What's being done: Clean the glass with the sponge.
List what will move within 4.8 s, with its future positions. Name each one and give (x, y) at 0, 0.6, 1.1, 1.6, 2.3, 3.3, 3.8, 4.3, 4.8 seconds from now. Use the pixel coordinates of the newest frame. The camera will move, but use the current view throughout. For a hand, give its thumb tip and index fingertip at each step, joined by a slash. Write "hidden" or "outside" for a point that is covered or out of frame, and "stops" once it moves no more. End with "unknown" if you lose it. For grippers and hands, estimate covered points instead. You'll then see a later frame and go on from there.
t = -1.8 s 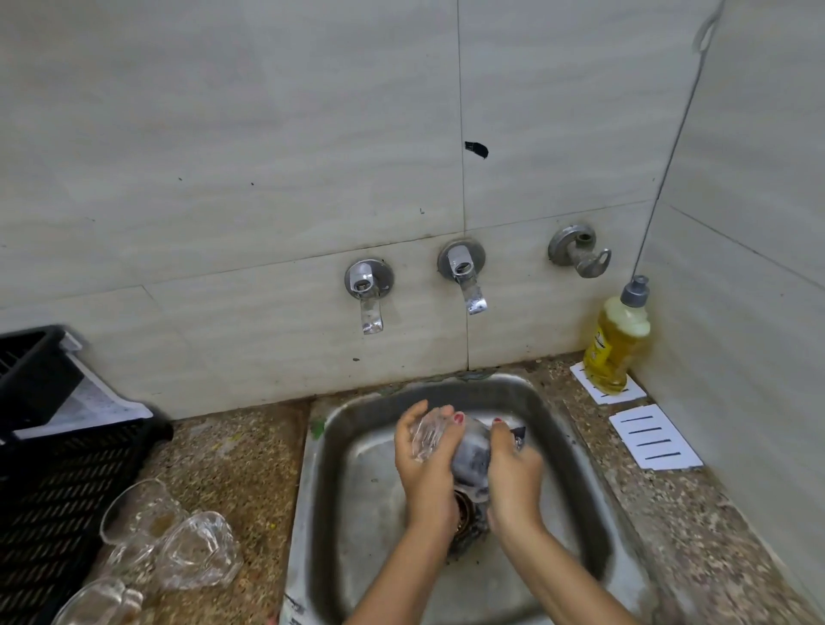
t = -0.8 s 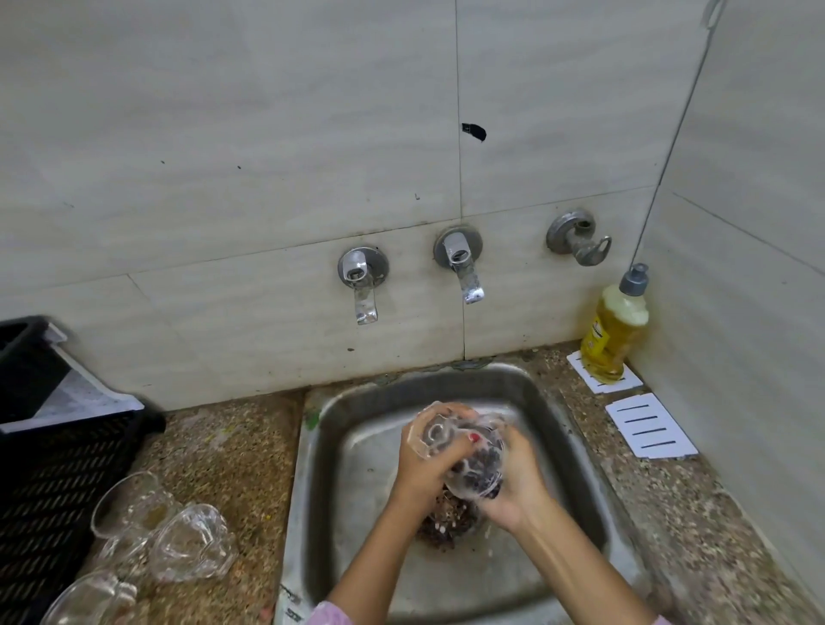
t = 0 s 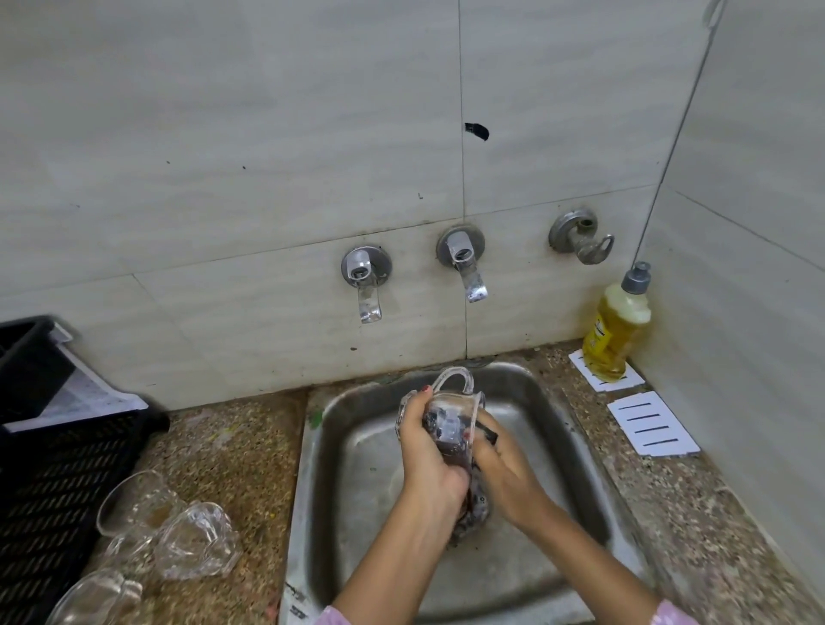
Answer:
clear glass cup with handle: (442, 423) (422, 458) (456, 486) (466, 497) (461, 440) (468, 453) (470, 439) (468, 442) (478, 449)
dark scrub sponge: (456, 436) (503, 445) (471, 434) (482, 449) (500, 428) (503, 410) (504, 439) (513, 413) (506, 454)
left hand: (439, 387)/(459, 385) (402, 421)/(434, 431) (458, 441)/(477, 453) (484, 456)/(494, 459) (452, 415)/(481, 415) (474, 437)/(455, 419) (483, 433)/(468, 404) (464, 404)/(490, 429) (484, 435)/(474, 409)
right hand: (458, 424)/(432, 405) (503, 408)/(498, 413) (461, 432)/(450, 418) (489, 431)/(493, 474) (492, 409)/(490, 399) (477, 407)/(487, 385) (486, 405)/(479, 406) (487, 405)/(483, 382) (489, 415)/(481, 426)

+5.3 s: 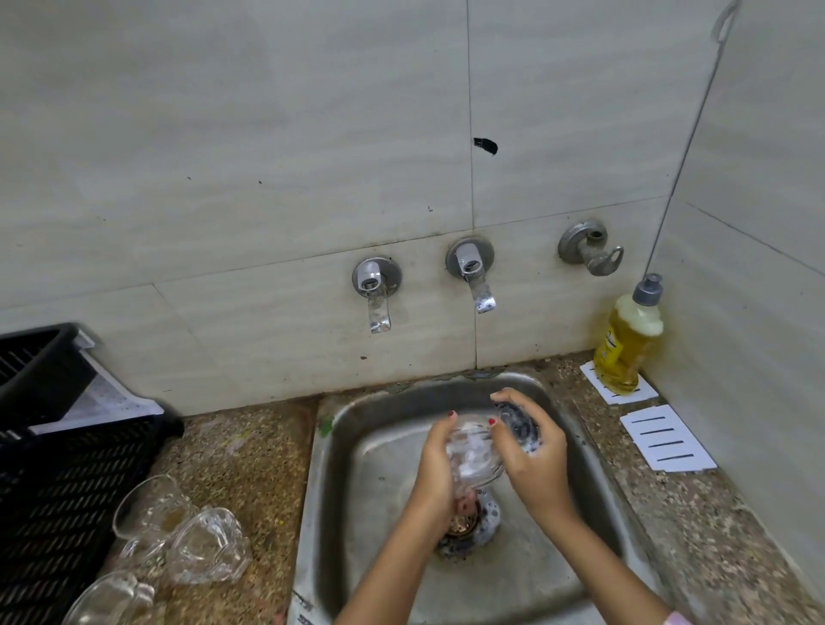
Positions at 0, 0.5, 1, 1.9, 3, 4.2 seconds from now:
clear glass cup with handle: (473, 452) (469, 446) (490, 426) (478, 433) (487, 451) (466, 456)
dark scrub sponge: (518, 427) (516, 421) (512, 463) (513, 447) (533, 437) (508, 487)
left hand: (464, 412)/(487, 435) (465, 418)/(494, 450) (508, 419)/(485, 370) (468, 404)/(479, 445) (478, 408)/(505, 440) (499, 451)/(474, 439)
right hand: (490, 420)/(491, 394) (485, 412)/(492, 390) (500, 403)/(470, 415) (496, 402)/(483, 403) (511, 427)/(503, 409) (500, 448)/(474, 458)

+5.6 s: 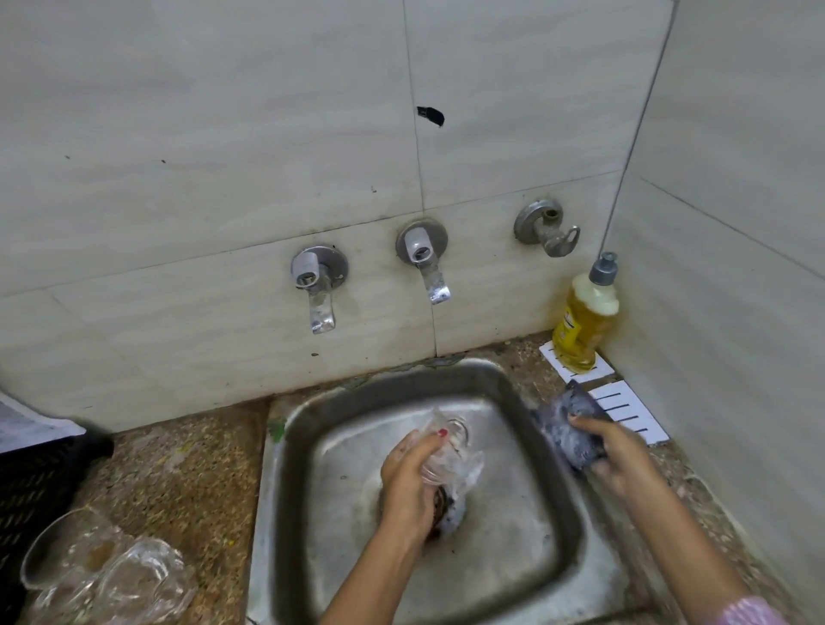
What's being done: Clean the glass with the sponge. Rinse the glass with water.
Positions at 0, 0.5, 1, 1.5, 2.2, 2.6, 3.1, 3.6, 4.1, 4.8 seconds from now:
clear glass cup with handle: (449, 457) (450, 464) (460, 457) (436, 405) (433, 363) (438, 347) (438, 345) (452, 363) (441, 364) (431, 361)
dark scrub sponge: (571, 425) (607, 390) (602, 390) (598, 370) stops
chrome tap lever: (418, 245) (418, 245) (418, 245) (423, 247) (433, 248) (442, 239) (437, 235) stops
left hand: (458, 442)/(444, 430) (467, 442)/(462, 436) (476, 435)/(476, 427) (468, 402)/(447, 378) (461, 364)/(437, 341) (467, 354)/(437, 317) (467, 352)/(435, 316) (458, 323)/(449, 349) (456, 332)/(444, 355) (412, 339)/(431, 365)
right hand: (566, 424)/(567, 420) (621, 452)/(610, 417) (595, 403)/(593, 381) (409, 256)/(427, 254) (415, 246)/(451, 262) (428, 245)/(420, 244) (437, 230)/(429, 205) (439, 342)/(450, 321) (455, 345)/(438, 353) (444, 339)/(438, 341)

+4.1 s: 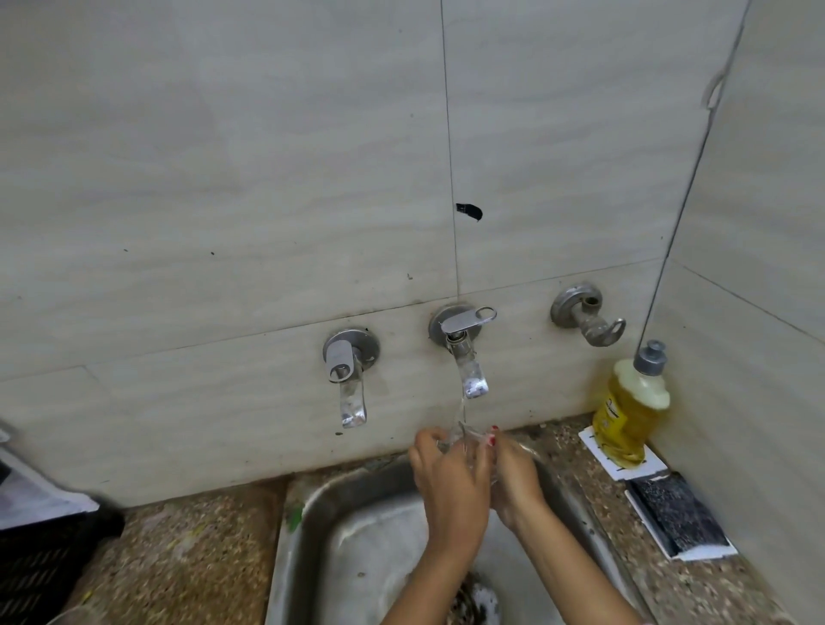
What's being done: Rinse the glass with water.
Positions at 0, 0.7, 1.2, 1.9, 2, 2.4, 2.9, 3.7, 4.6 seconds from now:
clear glass cup with handle: (472, 457) (461, 454) (446, 463) (432, 471) (436, 475) (446, 460) (454, 441) (461, 440) (460, 445)
left hand: (492, 428)/(476, 447) (441, 430)/(461, 460) (432, 425)/(456, 434) (397, 439)/(428, 449) (416, 438)/(433, 455) (417, 432)/(441, 440) (454, 427)/(456, 432) (452, 430)/(469, 429) (443, 428)/(453, 422)
right hand: (486, 433)/(468, 442) (475, 427)/(469, 430) (449, 426)/(448, 413) (413, 449)/(428, 437) (416, 436)/(434, 440) (451, 437)/(443, 419) (478, 416)/(445, 429) (468, 415)/(452, 416) (440, 440)/(463, 404)

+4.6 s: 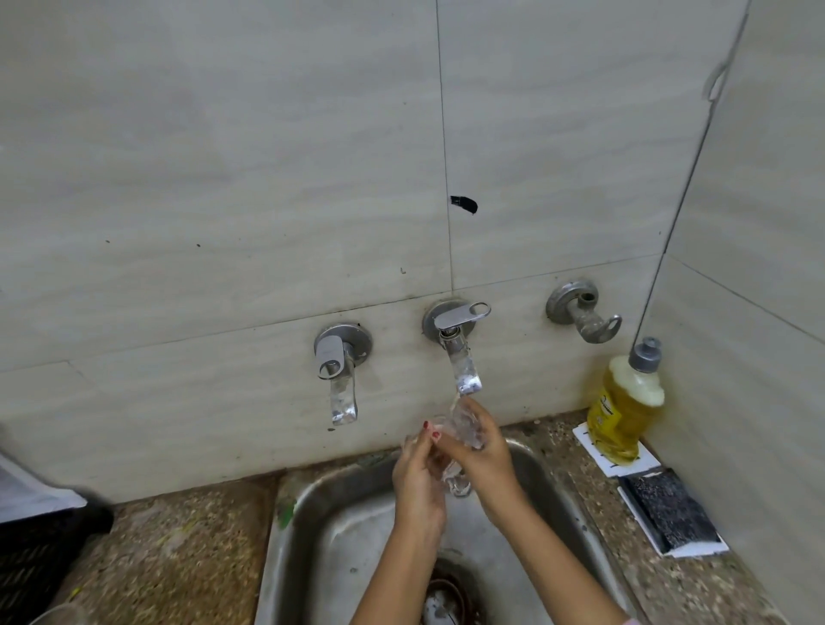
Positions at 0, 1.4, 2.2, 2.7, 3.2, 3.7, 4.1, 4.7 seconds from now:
clear glass cup with handle: (454, 442) (455, 450) (451, 465) (444, 447) (452, 461) (454, 459) (448, 457) (445, 457)
left hand: (436, 425)/(446, 419) (472, 516)/(473, 487) (422, 434)/(437, 443) (440, 450)/(459, 447) (442, 424)/(467, 452) (456, 439)/(477, 457) (451, 420)/(467, 430) (433, 427)/(451, 442)
right hand: (433, 437)/(457, 401) (453, 445)/(451, 457) (448, 423)/(459, 431) (416, 454)/(433, 410) (433, 418)/(422, 428) (471, 441)/(457, 436) (456, 430)/(447, 417) (456, 435)/(459, 422)

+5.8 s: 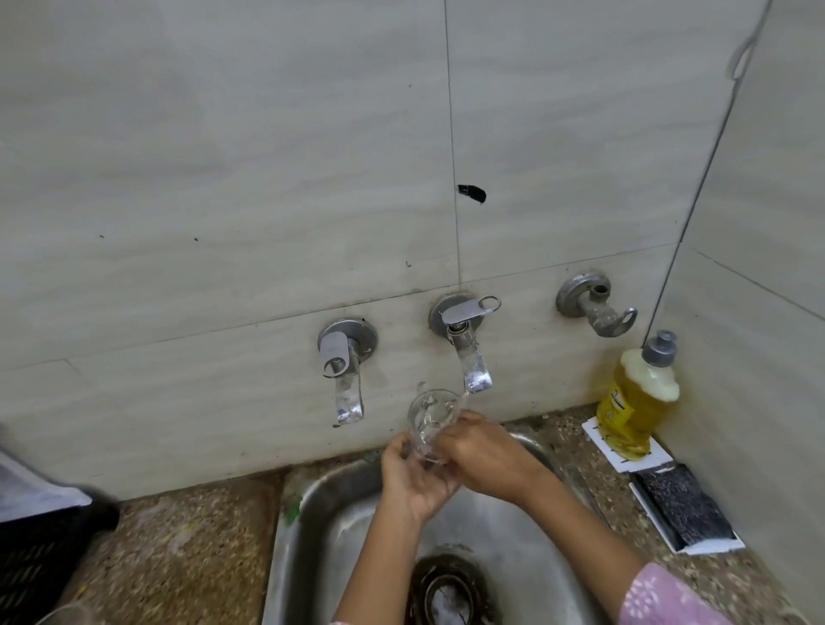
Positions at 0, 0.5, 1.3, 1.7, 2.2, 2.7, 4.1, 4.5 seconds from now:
clear glass cup with handle: (436, 425) (444, 424) (440, 426) (454, 442) (449, 445) (443, 446) (458, 503) (433, 534)
left hand: (420, 431)/(446, 432) (442, 416)/(426, 388) (425, 404)/(454, 415) (457, 414)/(454, 407) (451, 427)/(444, 414) (441, 435)/(428, 405) (466, 478)/(432, 452) (451, 497)/(417, 464)
right hand: (453, 460)/(438, 458) (441, 431)/(431, 413) (443, 441)/(425, 434) (459, 411)/(449, 425) (465, 419)/(439, 434) (474, 443)/(439, 430) (482, 517)/(481, 479) (467, 351)/(469, 292)

